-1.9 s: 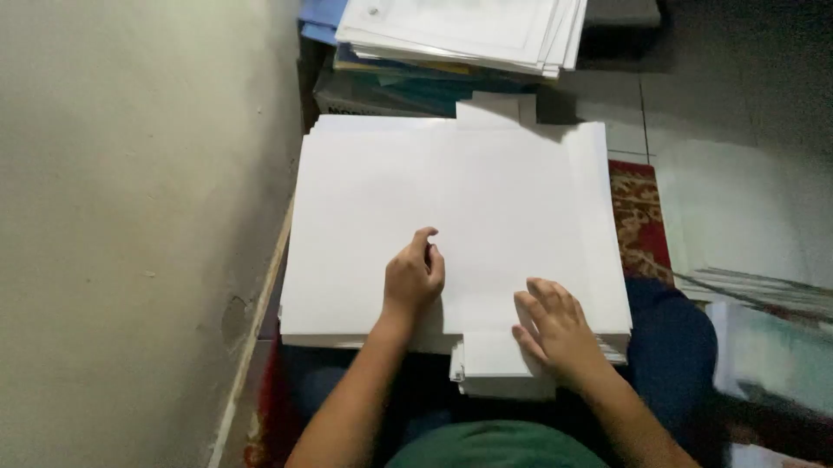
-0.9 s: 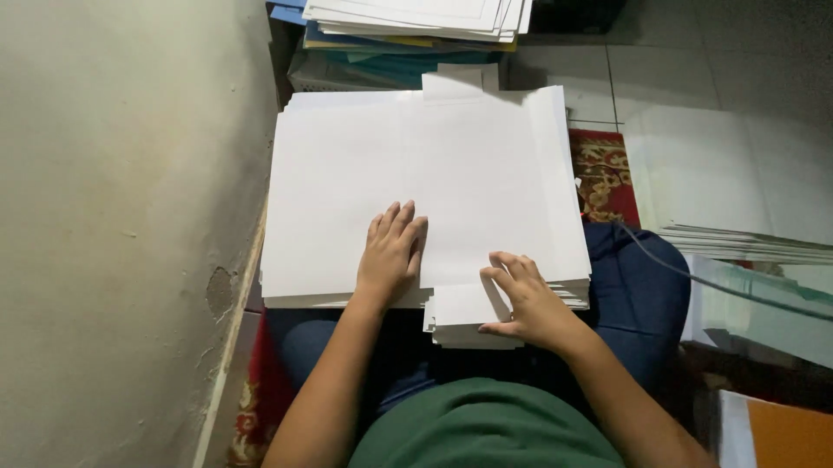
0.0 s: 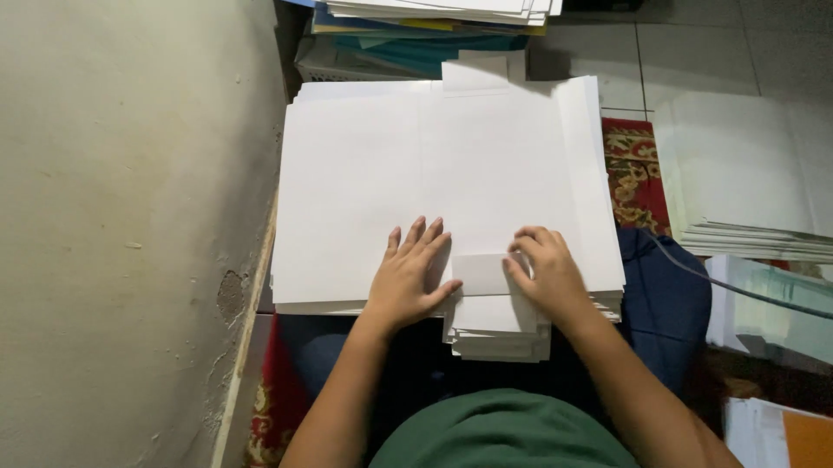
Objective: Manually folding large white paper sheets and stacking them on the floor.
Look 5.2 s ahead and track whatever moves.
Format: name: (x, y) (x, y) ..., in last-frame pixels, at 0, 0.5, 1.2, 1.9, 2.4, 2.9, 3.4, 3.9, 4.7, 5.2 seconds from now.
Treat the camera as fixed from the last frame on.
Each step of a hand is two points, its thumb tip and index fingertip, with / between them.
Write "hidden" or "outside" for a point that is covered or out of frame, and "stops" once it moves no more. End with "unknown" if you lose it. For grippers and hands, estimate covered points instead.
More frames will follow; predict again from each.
white paper folder sheet with printed cover: (442, 195) (441, 195) (439, 194) (437, 192) (439, 193) (439, 194) (439, 194) (397, 164) (337, 216) (336, 212)
left hand: (463, 287)/(450, 236) (460, 267)/(449, 227) (444, 261)/(444, 224) (451, 263)/(441, 222) (446, 264)/(439, 222) (458, 269)/(442, 223) (477, 297)/(499, 269) (450, 266)/(460, 262) (461, 284)/(475, 262) (458, 289)/(478, 267)
right hand: (504, 260)/(510, 255) (477, 258)/(487, 216) (446, 254)/(446, 215) (474, 238)/(486, 198) (462, 239)/(472, 198) (459, 242)/(470, 198) (566, 246)/(578, 222) (556, 268)/(576, 226) (485, 255)/(481, 219) (481, 241)/(481, 206)

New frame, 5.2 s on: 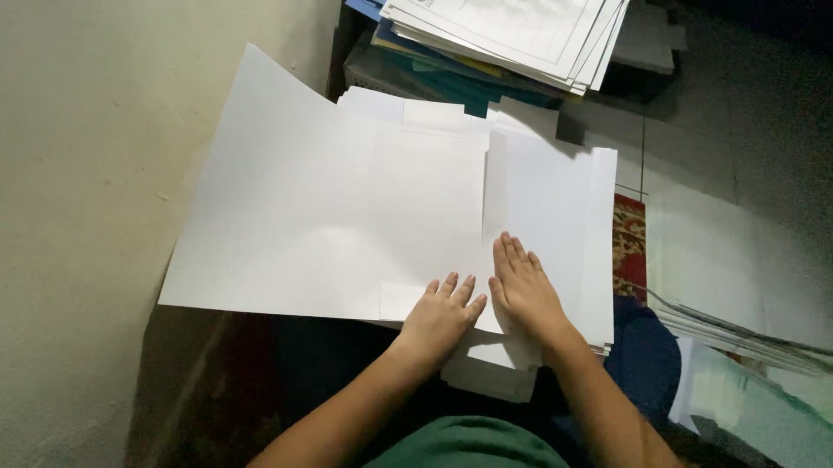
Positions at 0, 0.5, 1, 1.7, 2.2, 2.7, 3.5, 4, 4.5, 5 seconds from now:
white paper folder sheet with printed cover: (361, 216) (359, 218) (357, 219) (354, 219) (370, 219) (564, 308) (473, 235) (470, 232) (468, 236) (477, 236)
left hand: (461, 317)/(484, 300) (467, 319)/(484, 298) (466, 317)/(483, 296) (466, 323)/(483, 297) (458, 315)/(486, 278) (551, 422)/(600, 422) (413, 208)/(391, 181) (464, 206)/(442, 175) (447, 201)/(434, 168) (449, 199)/(430, 167)
right hand: (490, 276)/(496, 243) (488, 290)/(495, 252) (477, 177)/(489, 151) (480, 191)/(496, 165) (530, 196)/(544, 180) (675, 251)/(670, 235) (541, 250)/(568, 226) (490, 232)/(511, 203) (512, 193)/(544, 171) (539, 233)/(567, 207)

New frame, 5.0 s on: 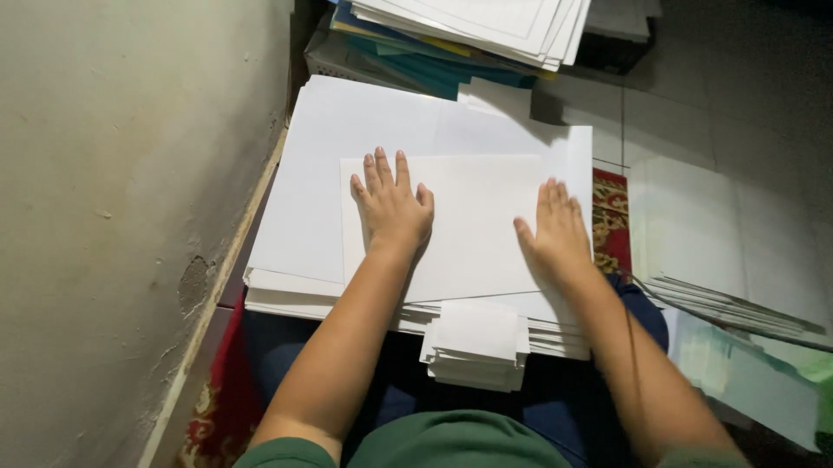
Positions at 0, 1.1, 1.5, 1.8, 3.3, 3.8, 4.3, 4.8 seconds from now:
white paper folder sheet with printed cover: (453, 226) (443, 228) (436, 234) (434, 233) (439, 237) (452, 236) (447, 235) (440, 236)
left hand: (421, 189)/(399, 157) (371, 225)/(348, 193) (432, 165)/(409, 133) (402, 148)/(378, 120) (394, 143)/(366, 116) (378, 246)/(352, 217) (427, 198)/(416, 166) (412, 174)/(397, 146)
right hand: (515, 218)/(543, 189) (514, 237)/(540, 205) (439, 185)/(452, 149) (482, 148)/(495, 120) (483, 146)/(508, 123) (524, 244)/(547, 217) (441, 210)/(451, 175) (483, 171)/(507, 142)

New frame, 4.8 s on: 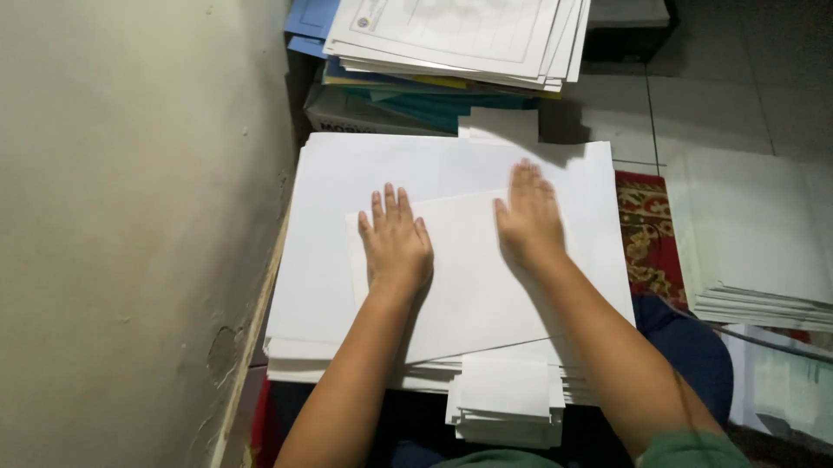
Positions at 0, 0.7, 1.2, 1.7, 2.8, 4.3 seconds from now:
white paper folder sheet with printed cover: (458, 277) (470, 380) outside (401, 334) (466, 192) (466, 192)
bluish-white paper folder sheet: (423, 172) (423, 172) (423, 172) (423, 172) (423, 172) (448, 239)
left hand: (419, 221)/(402, 193) (426, 338)/(394, 302) (441, 363)/(456, 317) (433, 319)/(418, 293) (450, 289)/(434, 254) (470, 348)/(464, 293)
right hand: (495, 205)/(517, 171) (558, 300)/(604, 262) (624, 297)/(569, 273) (553, 333)/(540, 301) (550, 162)/(555, 131) (488, 330)/(498, 288)

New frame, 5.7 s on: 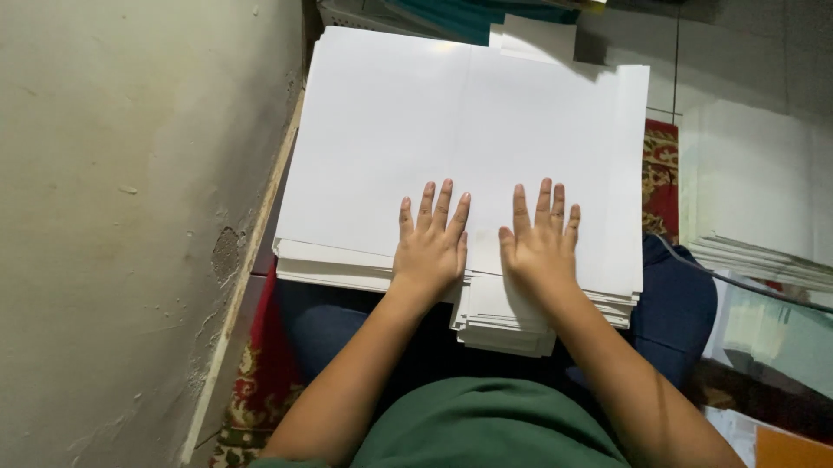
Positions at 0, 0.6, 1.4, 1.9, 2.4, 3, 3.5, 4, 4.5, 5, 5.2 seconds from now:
bluish-white paper folder sheet: (466, 159) (469, 160) (466, 164) (462, 165) (453, 174) (424, 129) (368, 162) (385, 177) (390, 173) (393, 166) (395, 167)
left hand: (464, 234)/(469, 197) (466, 235)/(468, 198) (506, 287)/(514, 238) (489, 290)/(518, 248) (480, 288)/(506, 258) (553, 311)/(560, 309) (428, 272)/(450, 234) (487, 274)/(501, 242) (487, 287)/(517, 255) (499, 290)/(528, 263) (500, 289)/(528, 263)
right hand: (500, 231)/(517, 187) (496, 243)/(507, 200) (518, 271)/(540, 220) (523, 284)/(522, 242) (513, 300)/(511, 252) (524, 255)/(515, 221) (508, 250)/(482, 225) (521, 268)/(525, 230) (520, 205)/(538, 164) (524, 193)/(540, 159) (529, 165)/(543, 134)

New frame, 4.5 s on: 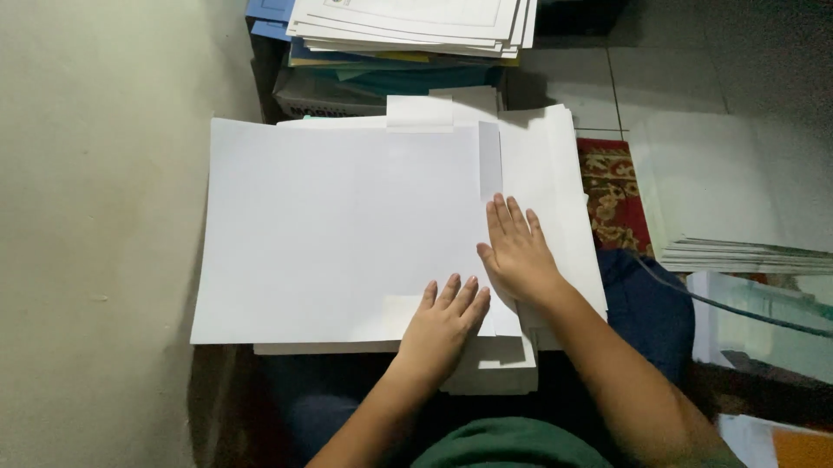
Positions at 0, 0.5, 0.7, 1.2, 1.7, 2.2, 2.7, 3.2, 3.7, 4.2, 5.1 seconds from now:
bluish-white paper folder sheet: (351, 234) (354, 228) (356, 227) (354, 228) (355, 233) (358, 231) (353, 226) (483, 259) (443, 233) (459, 233) (434, 238)
left hand: (463, 326)/(485, 291) (474, 328)/(496, 297) (475, 327)/(496, 297) (471, 322)/(491, 289) (471, 319)/(493, 286) (475, 321)/(492, 282) (433, 314)/(459, 298) (344, 315)/(347, 309) (344, 225)/(313, 204) (381, 225)/(354, 177) (403, 213)/(381, 185)
right hand: (480, 243)/(490, 203) (482, 231)/(492, 197) (481, 204)/(491, 174) (484, 213)/(493, 180) (487, 225)/(496, 192) (484, 165)/(492, 131) (574, 189)/(560, 166) (627, 205)/(620, 203) (539, 228)/(558, 201) (449, 268)/(456, 230) (475, 181)/(501, 149)

